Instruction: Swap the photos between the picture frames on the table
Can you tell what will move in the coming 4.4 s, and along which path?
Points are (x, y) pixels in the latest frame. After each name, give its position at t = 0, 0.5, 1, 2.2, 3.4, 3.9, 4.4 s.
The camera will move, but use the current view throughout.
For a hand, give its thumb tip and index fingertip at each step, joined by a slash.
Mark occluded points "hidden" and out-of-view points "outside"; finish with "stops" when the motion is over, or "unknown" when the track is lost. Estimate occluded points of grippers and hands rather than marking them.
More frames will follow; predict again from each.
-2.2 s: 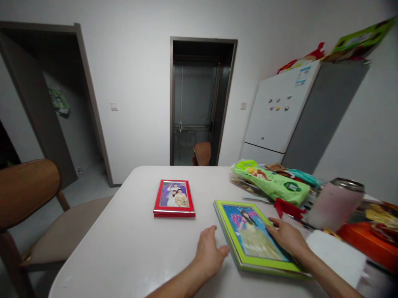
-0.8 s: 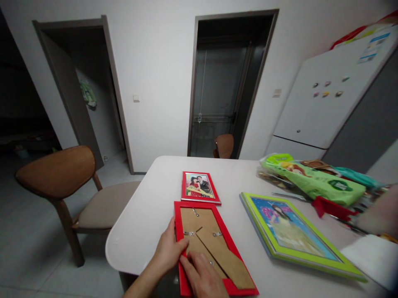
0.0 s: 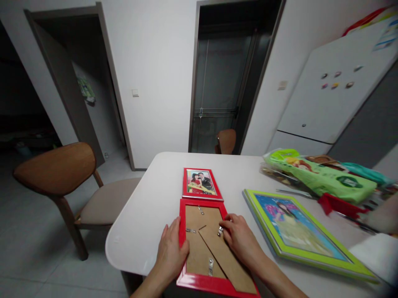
red picture frame: (211, 244) (208, 243) (209, 245) (216, 258) (226, 245) (224, 245) (223, 246)
brown frame backing board: (210, 243) (206, 242) (206, 243) (201, 234) (152, 238) stops
purple wedding photo: hidden hidden hidden hidden (210, 214) (186, 236) (188, 237)
left hand: (184, 238)/(182, 217) (184, 241)/(182, 219) (184, 241)/(183, 219) (187, 225)/(187, 226) (225, 232)/(213, 199) (165, 234)/(164, 213) (167, 237)/(169, 219)
right hand: (224, 228)/(217, 226) (192, 222)/(191, 225) (202, 213)/(198, 208) (214, 241)/(206, 224) (234, 222)/(239, 205) (242, 229)/(240, 217) (229, 229)/(227, 216)

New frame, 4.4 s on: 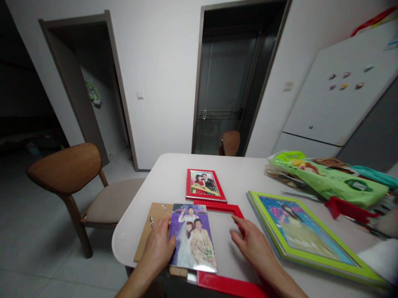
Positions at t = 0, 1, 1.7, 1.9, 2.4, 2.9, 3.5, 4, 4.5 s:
red picture frame: (227, 247) (227, 247) (227, 247) (227, 247) (227, 247) (227, 247) (227, 238) (222, 238) (221, 238)
brown frame backing board: (155, 232) (155, 232) (155, 232) (155, 232) (158, 236) (224, 238) (226, 235) (221, 234) (221, 233)
purple wedding photo: (192, 236) (231, 237) (225, 240) (223, 240) (226, 241) hidden hidden hidden hidden
left hand: (171, 236)/(173, 219) (207, 236)/(200, 217) (213, 278)/(215, 248) (201, 283)/(203, 246) (147, 269)/(152, 237) (225, 283)/(217, 246) (226, 297)/(216, 255) (223, 295)/(214, 259) (224, 295)/(214, 261)
right hand: (233, 230)/(231, 217) (240, 223)/(231, 212) (232, 221)/(234, 220) (231, 222)/(233, 217) (168, 262)/(165, 233) (251, 264)/(235, 244) (237, 230)/(231, 228) (235, 260)/(223, 253) (229, 258)/(217, 250)

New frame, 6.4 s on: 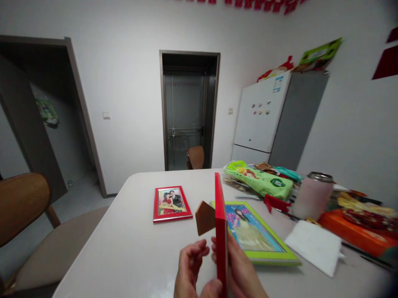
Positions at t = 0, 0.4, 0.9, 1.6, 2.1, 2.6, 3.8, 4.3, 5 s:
red picture frame: (221, 232) (253, 226) (249, 229) stops
red picture frame: (172, 203) (172, 203) (171, 203) (179, 233) (171, 229) (172, 253) stops
photo of couple in red dress and dark suit: (172, 201) (172, 201) (171, 201) (179, 230) (170, 228) hidden hidden hidden hidden
left hand: (213, 276)/(200, 250) (248, 255)/(236, 228) (184, 231)/(179, 214) (193, 289)/(183, 247) (171, 266)/(171, 252) (153, 297)/(144, 266) outside/(158, 294) stops
right hand: (221, 233)/(217, 223) (263, 214)/(258, 208) (220, 232)/(213, 221) (202, 242)/(202, 227) (201, 238)/(200, 223) (181, 274)/(177, 252) (189, 242)/(185, 245) (159, 246)/(158, 248) (168, 227)/(167, 223)

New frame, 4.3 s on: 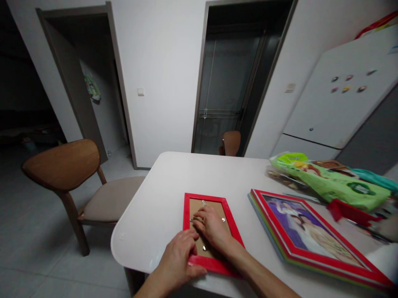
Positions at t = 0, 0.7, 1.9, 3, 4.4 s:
red picture frame: (211, 231) (210, 229) (216, 233) (222, 235) (233, 243)
brown frame backing board: (209, 228) (209, 230) (161, 224) (158, 226) (158, 226)
photo of couple in red dress and dark suit: hidden hidden (212, 229) (186, 224) (223, 226)
left hand: (204, 278)/(199, 258) (206, 277)/(199, 257) (151, 219)/(152, 219) (169, 236)/(168, 220) (198, 228)/(192, 211)
right hand: (197, 219)/(195, 220) (205, 205)/(202, 201) (235, 228)/(232, 213) (238, 222)/(236, 212) (233, 218)/(224, 208)

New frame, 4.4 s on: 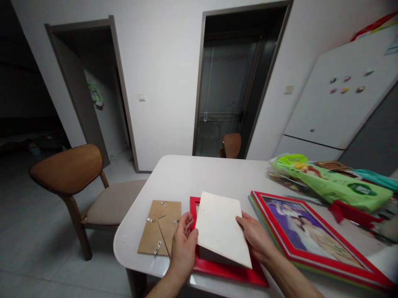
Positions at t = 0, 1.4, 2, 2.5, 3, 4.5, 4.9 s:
red picture frame: (223, 238) (223, 238) (223, 238) (226, 234) (216, 229) (209, 228) (207, 227)
brown frame backing board: (161, 228) (163, 222) (230, 220) (221, 233) (214, 230) stops
left hand: (198, 229)/(192, 213) (157, 259)/(162, 236) (230, 264)/(227, 225) (233, 294)/(230, 265) (212, 276)/(208, 254) stops
right hand: (232, 220)/(224, 210) (183, 243)/(176, 222) (258, 241)/(246, 222) (247, 253)/(235, 238) (230, 228)/(226, 227) (196, 219)/(194, 223) (204, 207)/(203, 208)

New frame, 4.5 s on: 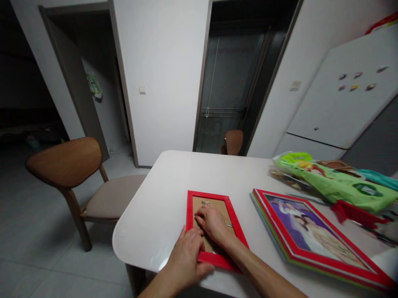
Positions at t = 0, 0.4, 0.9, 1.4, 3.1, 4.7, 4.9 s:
red picture frame: (311, 230) (311, 230) (311, 230) (311, 230) (212, 191) (208, 180) (208, 180)
red picture frame: (214, 228) (212, 228) (219, 227) outside (218, 173) (216, 176) (218, 185)
green picture frame: (305, 247) (305, 247) (305, 247) (305, 247) (212, 201) (206, 202) (206, 202)
photo of couple in red dress and dark suit: hidden hidden hidden hidden (212, 176) (210, 178) (215, 185)
left hand: (210, 271)/(207, 251) (211, 272)/(206, 253) (218, 274)/(207, 244) (275, 236)/(249, 208) (190, 179)/(189, 177) (207, 187)/(212, 196) (210, 189)/(212, 190)
right hand: (196, 216)/(194, 220) (205, 203)/(203, 204) (213, 190)/(212, 195) (277, 213)/(260, 212) (229, 178)/(230, 174) (215, 201)/(210, 194) (218, 207)/(214, 199)

